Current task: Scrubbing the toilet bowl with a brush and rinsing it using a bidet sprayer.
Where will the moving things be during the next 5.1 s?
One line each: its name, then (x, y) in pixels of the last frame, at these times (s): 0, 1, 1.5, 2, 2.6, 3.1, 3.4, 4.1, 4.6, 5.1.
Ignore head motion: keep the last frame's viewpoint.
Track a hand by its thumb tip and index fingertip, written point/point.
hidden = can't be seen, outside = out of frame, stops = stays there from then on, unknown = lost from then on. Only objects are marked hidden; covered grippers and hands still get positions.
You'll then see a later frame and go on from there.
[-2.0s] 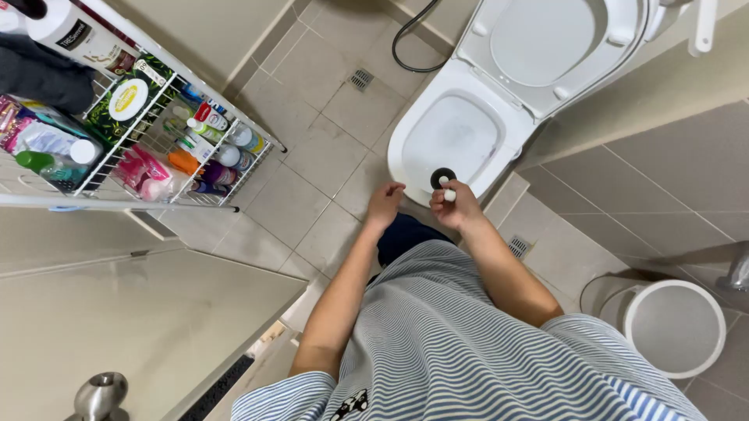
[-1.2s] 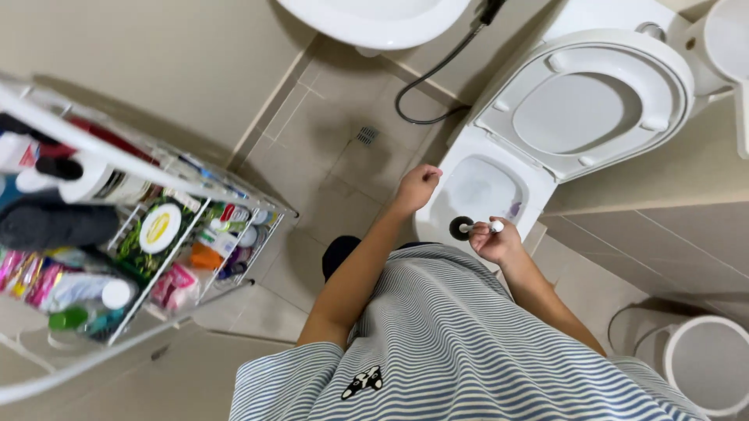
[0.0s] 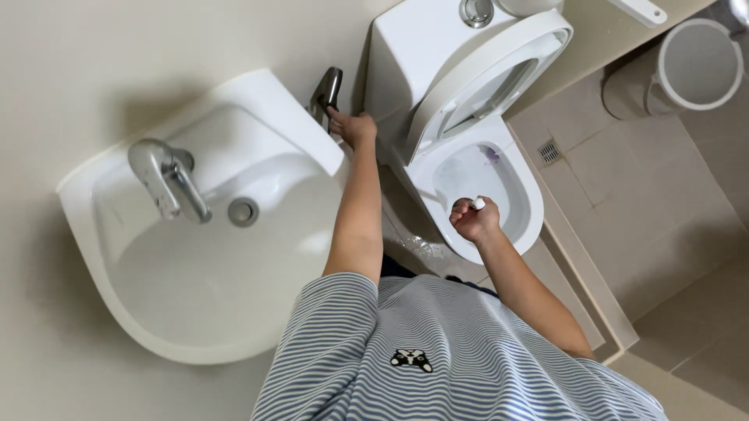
toilet brush with white handle and black head: (459, 202) (457, 179) (458, 179) (458, 186) (469, 231) (463, 257) (466, 261) (467, 264) (473, 284) (483, 299)
metal handheld bidet sprayer: (330, 91) (355, 74) (364, 72) (421, 105) (458, 217) (449, 244) (450, 249) (455, 246) (489, 253) (555, 261)
left hand: (360, 117)/(326, 108) (351, 89)/(350, 92) (361, 91)/(351, 82) (420, 112)/(402, 111) (451, 219)/(435, 219) (443, 244)/(426, 240) (443, 249)/(425, 243) (444, 249)/(425, 243) (474, 255)/(455, 250) (531, 260)/(509, 259)
right hand: (478, 197)/(472, 205) (487, 176)/(479, 180) (481, 173)/(473, 176) (484, 184)/(478, 190) (463, 254)/(466, 261) (458, 284)/(456, 289) (460, 290)/(458, 296) (460, 294)/(458, 301) (465, 313)/(464, 321) (471, 325)/(471, 334)

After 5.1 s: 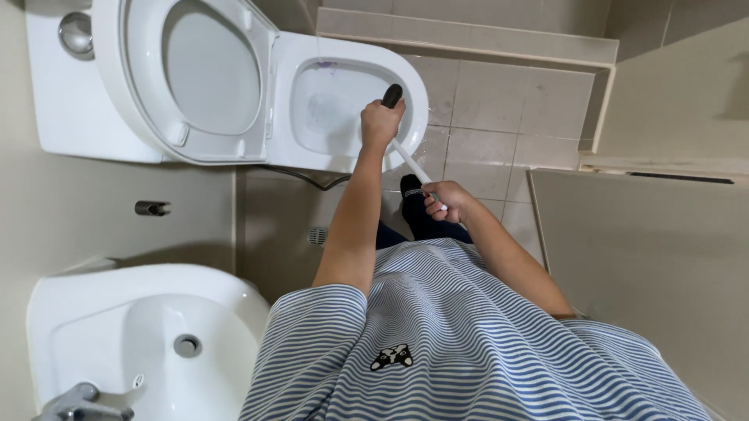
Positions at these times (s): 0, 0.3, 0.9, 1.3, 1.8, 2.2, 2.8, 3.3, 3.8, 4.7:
toilet brush with white handle and black head: (411, 163) (417, 164) (419, 165) (407, 157) (377, 164) (362, 163) (374, 157) (375, 166) (367, 163) (375, 163)
metal handheld bidet sprayer: (391, 98) (397, 94) (401, 110) (369, 130) (327, 134) (323, 132) (324, 137) (325, 139) (325, 127) (329, 112)
left hand: (402, 100)/(393, 116) (409, 97)/(399, 111) (412, 112)/(402, 126) (381, 130)/(370, 146) (339, 132)/(332, 147) (335, 131)/(329, 145) (336, 136)/(332, 152) (336, 138)/(332, 154) (336, 128)/(331, 141) (340, 114)/(333, 127)
right hand: (423, 188)/(429, 194) (429, 190)/(434, 196) (431, 192)/(436, 198) (420, 185)/(427, 193) (402, 190)/(408, 200) (397, 197)/(409, 187) (392, 181)/(398, 194) (392, 182)/(397, 194) (388, 184)/(397, 190) (399, 184)/(397, 198)

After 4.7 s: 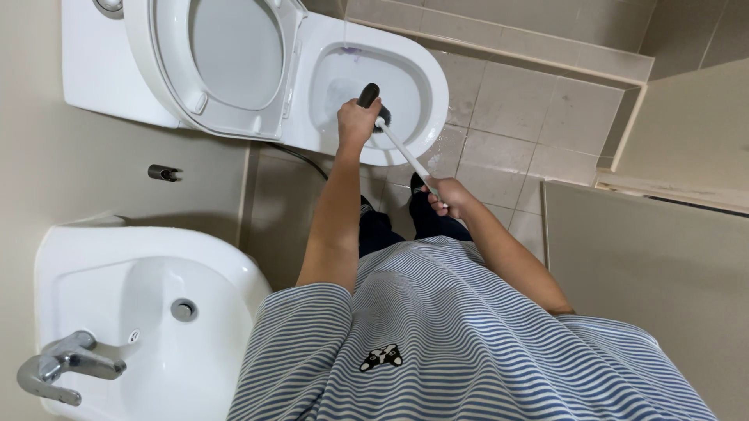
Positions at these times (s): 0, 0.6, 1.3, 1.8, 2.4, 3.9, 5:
toilet brush with white handle and black head: (406, 154) (410, 156) (414, 155) (409, 160) (411, 160) (370, 147) outside
metal handheld bidet sprayer: (367, 97) (362, 98) (366, 99) (372, 99) (381, 106) (341, 116) (345, 73)
left hand: (379, 100)/(369, 113) (372, 99)/(364, 112) (378, 102)/(369, 114) (384, 103)/(374, 115) (392, 110)/(382, 120) (351, 115)/(347, 130) (357, 68)/(352, 87)
right hand: (428, 178)/(425, 192) (432, 183)/(429, 195) (436, 176)/(431, 188) (431, 182)/(428, 194) (432, 191)/(432, 197) (413, 167)/(412, 176) (445, 41)/(448, 30)

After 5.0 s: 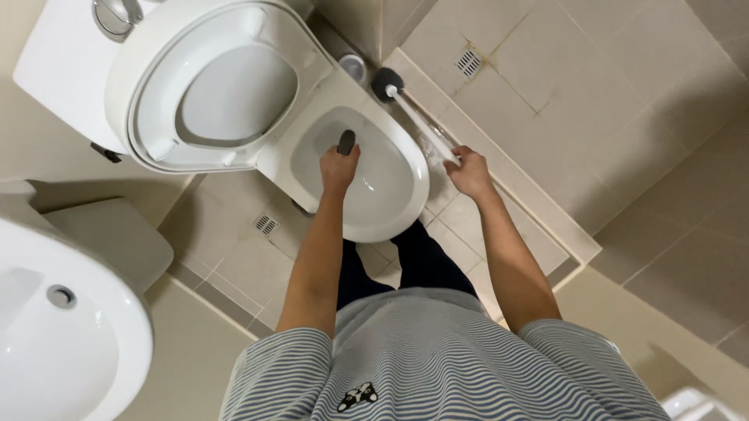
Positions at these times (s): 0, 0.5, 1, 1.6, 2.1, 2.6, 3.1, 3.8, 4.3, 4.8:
toilet brush with white handle and black head: (420, 120) (401, 72) (390, 54) (364, 5) stops
metal handheld bidet sprayer: (345, 145) (363, 128) (363, 122) (374, 123) (355, 124) (345, 126) (334, 125) (311, 113) (299, 110) (291, 118)
left hand: (358, 146)/(347, 159) (375, 129)/(367, 144) (375, 122)/(369, 137) (385, 124)/(375, 135) (365, 126)/(358, 139) (357, 131)/(346, 141) (346, 129)/(334, 139) (324, 117)/(314, 128) (312, 112)/(303, 124) (304, 121)/(296, 132)
right hand: (445, 164)/(453, 154) (413, 86)/(420, 78) (400, 54)/(405, 50) (392, 90)/(382, 99) (362, 83)/(358, 93) (354, 97)/(350, 103) (350, 96)/(346, 96) (343, 78)/(333, 76) (320, 94)/(311, 89) (306, 96)/(301, 91)

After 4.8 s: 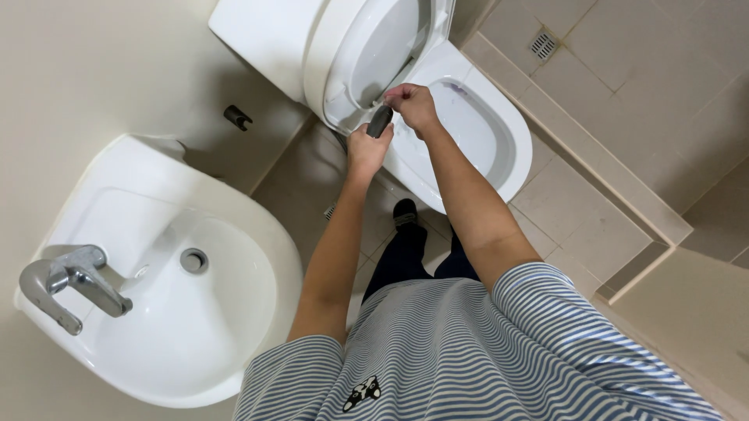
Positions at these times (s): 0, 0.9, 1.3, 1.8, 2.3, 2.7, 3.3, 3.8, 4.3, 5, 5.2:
metal handheld bidet sprayer: (379, 122) (326, 171) (339, 182) (389, 180) (465, 192) (511, 196) (536, 163) (564, 161) (558, 141) (488, 94) (482, 87)
left hand: (392, 125)/(380, 136) (338, 172)/(331, 179) (351, 183)/(347, 197) (400, 186)/(388, 190) (475, 202)/(458, 201) (520, 207)/(500, 205) (546, 172)/(525, 177) (573, 172)/(552, 178) (569, 150)/(545, 159) (502, 100)/(483, 115) (495, 92)/(474, 102)
right hand: (390, 102)/(386, 97) (433, 161)/(430, 156) (484, 204)/(483, 201) (510, 221)/(513, 214) (531, 238)/(533, 231) (551, 243)/(550, 236) (559, 214)/(557, 207) (563, 211)/(560, 203) (554, 203)/(553, 193) (521, 190)/(520, 182) (516, 193)/(516, 186)

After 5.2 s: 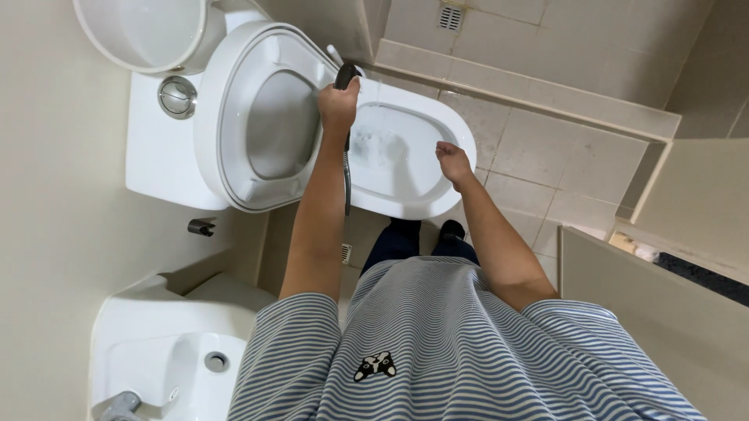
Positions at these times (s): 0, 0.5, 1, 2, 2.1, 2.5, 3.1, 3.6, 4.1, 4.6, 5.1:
metal handheld bidet sprayer: (344, 78) (363, 84) (339, 90) (381, 98) (395, 101) (443, 137) (424, 174) (351, 198) (300, 218) (242, 217) (175, 201)
left hand: (356, 77)/(348, 94) (374, 86)/(367, 102) (351, 90)/(343, 104) (393, 101)/(384, 114) (407, 105)/(398, 118) (454, 143)/(442, 153) (435, 180)/(421, 187) (362, 200)/(352, 207) (309, 216)/(308, 225) (250, 216)/(251, 226) (181, 195)/(187, 199)
right hand: (437, 150)/(437, 144) (440, 155)/(440, 150) (440, 157)/(440, 152) (443, 165)/(443, 160) (447, 167)/(448, 161) (465, 180)/(465, 174) (457, 200)/(456, 194) (419, 199)/(418, 193) (350, 210)/(346, 211) (249, 186)/(239, 196) (207, 188)/(198, 189)

